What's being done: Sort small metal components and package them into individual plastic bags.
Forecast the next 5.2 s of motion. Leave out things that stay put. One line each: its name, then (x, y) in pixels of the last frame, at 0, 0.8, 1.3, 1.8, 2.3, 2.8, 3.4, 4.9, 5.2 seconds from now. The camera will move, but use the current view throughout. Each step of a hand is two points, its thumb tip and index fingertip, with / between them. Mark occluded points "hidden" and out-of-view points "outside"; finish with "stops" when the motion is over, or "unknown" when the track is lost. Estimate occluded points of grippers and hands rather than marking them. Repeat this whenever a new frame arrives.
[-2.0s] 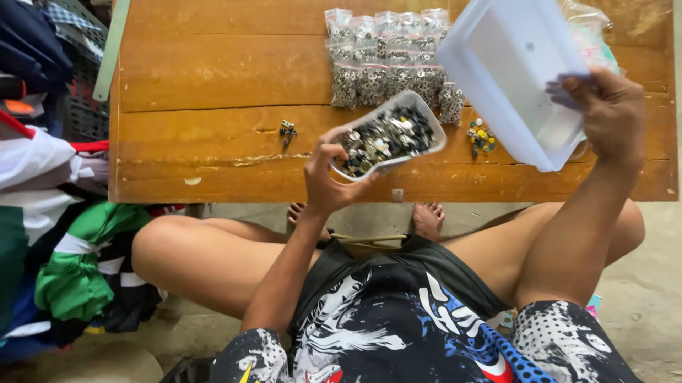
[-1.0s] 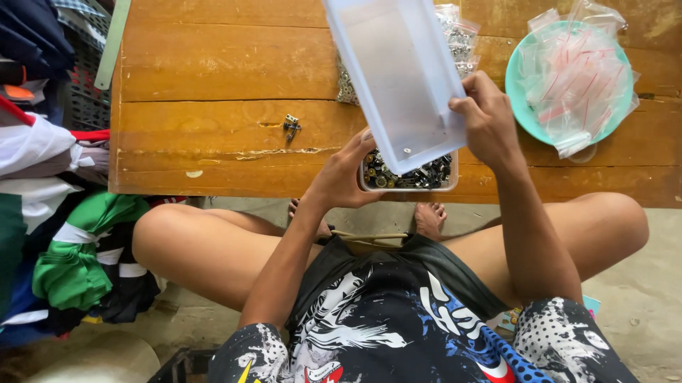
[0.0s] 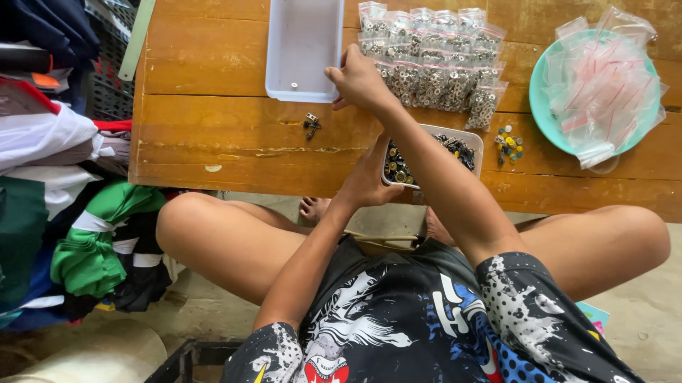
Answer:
small clear tub of mixed metal parts: (435, 157) (439, 163) (444, 164) (448, 162) (450, 162) (449, 163) (456, 156) stops
small clear zip bag: hidden hidden hidden (590, 123) (598, 115) (668, 82) (434, 172) (442, 135) (447, 133)
left hand: (412, 184)/(397, 124) (406, 184)/(411, 128) (411, 191)/(415, 126) (414, 191)/(418, 126) (415, 192)/(420, 127) (414, 193)/(419, 127) (435, 194)/(423, 143) (443, 162)/(445, 152) (438, 157)/(444, 148)
right hand: (327, 67)/(340, 70) (475, 86)/(471, 82) (602, 124)/(614, 118) (594, 140)/(602, 116) (581, 140)/(613, 110) (648, 102)/(666, 104) (459, 166)/(445, 150) (433, 160)/(435, 159) (436, 159)/(436, 157)

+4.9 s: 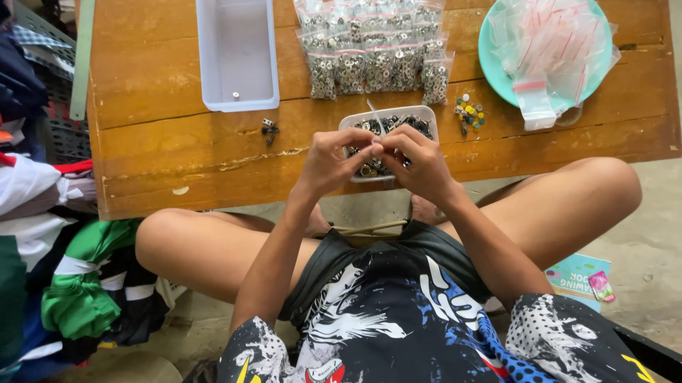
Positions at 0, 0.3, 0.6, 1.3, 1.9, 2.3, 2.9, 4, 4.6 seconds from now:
left hand: (381, 149)/(381, 140) (377, 144)/(380, 136) (375, 145)/(381, 134) (375, 141)/(382, 123) (373, 140)/(377, 126) (377, 139)/(376, 137) (383, 143)/(376, 154) (384, 143)/(376, 154) (386, 146)/(380, 148)
right hand: (375, 148)/(376, 147) (377, 147)/(375, 145) (379, 148)/(375, 143) (378, 143)/(380, 141) (377, 146)/(377, 133) (373, 148)/(377, 134) (379, 157)/(376, 144) (388, 145)/(378, 145) (380, 146)/(377, 134)

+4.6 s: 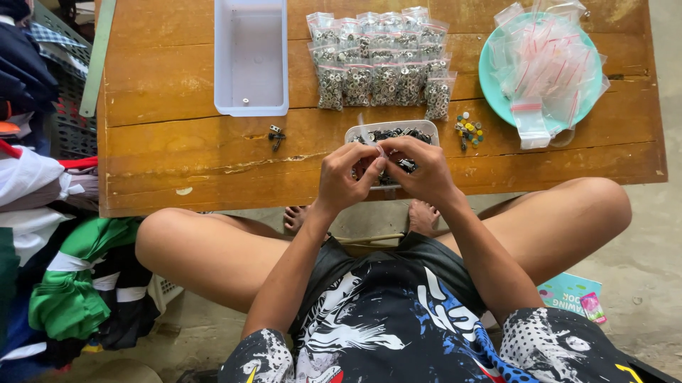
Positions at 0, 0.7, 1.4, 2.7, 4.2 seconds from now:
small clear zip bag: (369, 138) (360, 138) (369, 141) (377, 148) (382, 157)
left hand: (386, 158)/(381, 160) (382, 153)/(380, 156) (388, 160)/(384, 165) (358, 145)/(358, 144) (390, 164)/(390, 137)
right hand: (380, 158)/(378, 147) (386, 157)/(374, 145) (386, 152)/(384, 150) (394, 148)/(392, 142) (392, 151)/(389, 147)

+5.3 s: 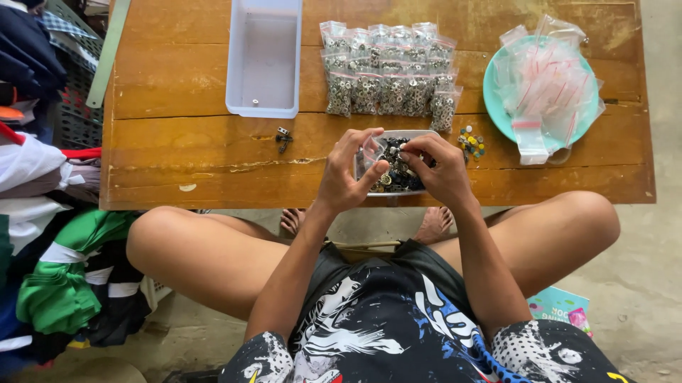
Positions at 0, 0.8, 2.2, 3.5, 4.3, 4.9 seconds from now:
small clear zip bag: (370, 155) (388, 143) (388, 149) (411, 142) (398, 154) (393, 149)
left hand: (388, 165)/(382, 130) (408, 152)/(399, 124) (416, 163)/(399, 122) (393, 136)/(397, 126) (416, 170)/(415, 136) (412, 163)/(407, 132)
right hand: (400, 153)/(402, 148) (397, 149)/(396, 145) (416, 135)/(418, 117) (430, 132)/(432, 134) (403, 149)/(400, 150) (423, 144)/(414, 135)

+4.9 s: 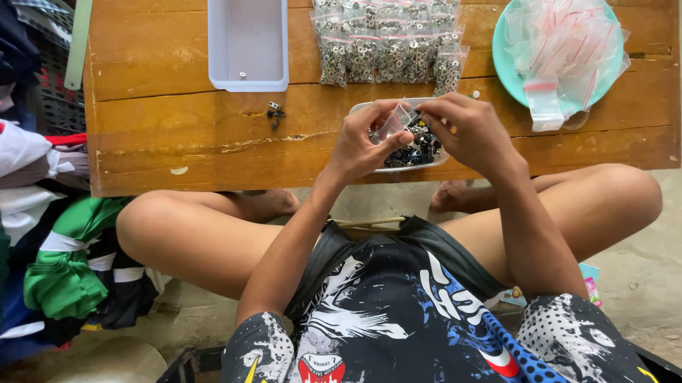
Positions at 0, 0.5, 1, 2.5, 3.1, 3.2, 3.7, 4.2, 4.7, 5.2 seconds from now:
left hand: (414, 137)/(408, 103) (412, 132)/(408, 100) (410, 139)/(409, 103) (420, 145)/(412, 106) (401, 125)/(401, 100) (402, 128)/(401, 95) (401, 127)/(398, 93) (403, 124)/(397, 92) (409, 129)/(399, 96) (416, 139)/(407, 98)
right hand: (427, 116)/(416, 106) (415, 139)/(414, 135) (423, 135)/(415, 129) (427, 118)/(417, 107) (416, 127)/(410, 118) (408, 140)/(401, 130) (413, 141)/(409, 135) (421, 126)/(408, 110) (436, 115)/(423, 102) (425, 124)/(420, 112)

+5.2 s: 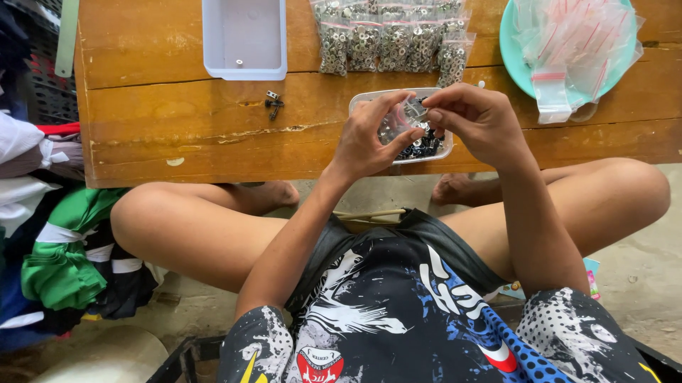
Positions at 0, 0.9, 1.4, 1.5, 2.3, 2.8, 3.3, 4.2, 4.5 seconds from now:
small clear zip bag: (400, 119) (385, 109) (387, 108) (387, 109) (398, 122) (399, 121) (394, 122) (351, 90) (364, 96)
small silver metal clasp: hidden hidden (443, 112) (454, 110) (413, 108) (413, 108) hidden hidden hidden
left hand: (423, 133)/(414, 90) (400, 113)/(404, 86) (401, 114)/(403, 88) (402, 115)/(402, 88) (424, 133)/(422, 94) (421, 133)/(414, 96) (420, 131)/(412, 102) (368, 93)/(373, 83) (383, 106)/(373, 81)
right hand: (433, 118)/(428, 105) (429, 131)/(429, 125) (458, 108)/(458, 115) (468, 106)/(467, 111) (416, 114)/(416, 106) (420, 112)/(418, 103) (414, 124)/(409, 118) (386, 149)/(384, 141) (387, 149)/(384, 143)

